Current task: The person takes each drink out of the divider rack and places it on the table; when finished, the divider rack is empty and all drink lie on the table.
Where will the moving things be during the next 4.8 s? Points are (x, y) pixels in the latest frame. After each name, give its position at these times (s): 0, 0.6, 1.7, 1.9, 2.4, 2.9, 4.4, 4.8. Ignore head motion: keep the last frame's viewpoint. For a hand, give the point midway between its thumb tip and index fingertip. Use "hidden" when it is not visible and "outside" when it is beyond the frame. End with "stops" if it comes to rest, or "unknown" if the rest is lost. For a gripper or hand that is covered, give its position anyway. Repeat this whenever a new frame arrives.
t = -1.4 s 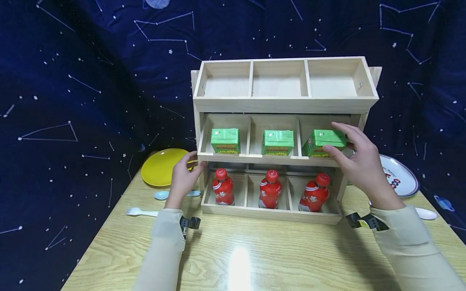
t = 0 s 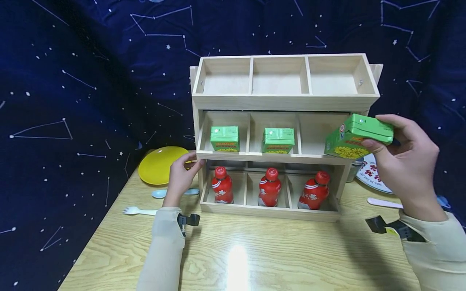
green drink carton: (357, 137) (392, 173) (358, 184) (357, 185) (356, 186) (356, 190) stops
green drink carton: (278, 141) (278, 141) (278, 141) (278, 141) (278, 141) (278, 141) (278, 141) (293, 133)
right hand: (373, 128) (408, 164) (368, 174) (365, 175) (366, 176) (369, 166) (284, 139) (301, 132)

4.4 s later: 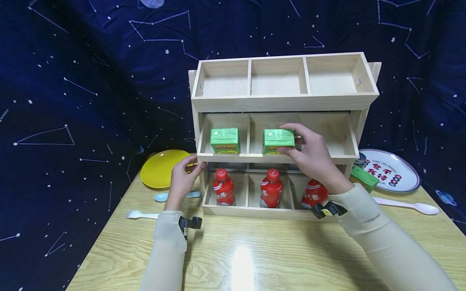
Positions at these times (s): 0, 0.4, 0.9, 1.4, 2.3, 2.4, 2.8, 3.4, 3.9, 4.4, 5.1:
green drink carton: (278, 141) (293, 134) (330, 156) (372, 175) (395, 200) (394, 201) (385, 203) (382, 203) (386, 203) stops
right hand: (284, 139) (300, 132) (341, 149) (382, 164) (406, 192) (403, 193) (395, 196) (397, 191) (384, 184) (330, 172) (249, 143)

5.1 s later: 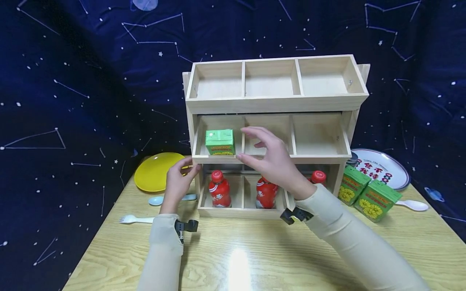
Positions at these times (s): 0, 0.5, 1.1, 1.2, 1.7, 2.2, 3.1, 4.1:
green drink carton: (220, 142) (220, 142) (224, 136) (227, 132) (254, 141) (298, 164) (364, 210) (408, 226)
right hand: (244, 144) (226, 140) (230, 131) (233, 127) (262, 133) (308, 156) (377, 203) (419, 219)

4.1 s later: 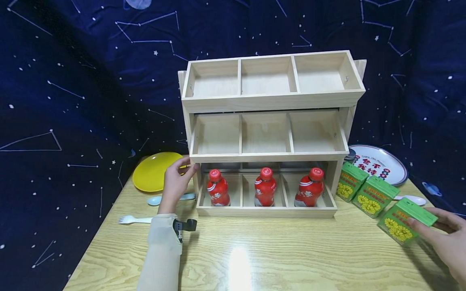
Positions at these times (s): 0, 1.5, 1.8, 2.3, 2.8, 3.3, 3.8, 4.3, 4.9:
green drink carton: (406, 221) (383, 219) stops
red drink bottle: (309, 189) (309, 189) (309, 189) (307, 189) (308, 190) (327, 189) (365, 201) (364, 201) (358, 200)
right hand: (416, 214) (359, 187) (330, 179) (309, 173) (312, 175) (338, 169) (378, 176) (376, 179) (369, 181)

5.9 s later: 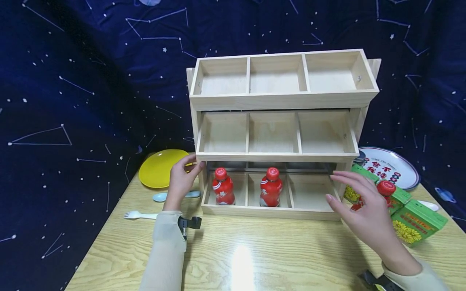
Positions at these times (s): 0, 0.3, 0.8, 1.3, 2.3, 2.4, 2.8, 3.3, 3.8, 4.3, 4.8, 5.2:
red drink bottle: (271, 188) (271, 188) (271, 188) (271, 189) (300, 199) (307, 202) (343, 219) (379, 230) (394, 227) (392, 227) (396, 225) (396, 225)
right hand: (332, 188) (303, 187) (274, 178) (272, 176) (310, 182) (318, 186) (357, 201) (398, 208) (413, 206) (411, 205) (408, 203) (345, 205)

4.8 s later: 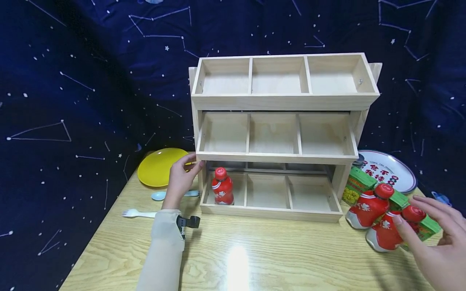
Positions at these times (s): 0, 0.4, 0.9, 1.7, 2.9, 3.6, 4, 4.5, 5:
red drink bottle: (222, 188) (222, 188) (222, 188) (222, 188) (223, 186) (250, 195) (277, 211) (325, 230) (349, 228)
right hand: (406, 206) (344, 207) (279, 202) (233, 176) (222, 172) (252, 180) (283, 195) (334, 213) (359, 210)

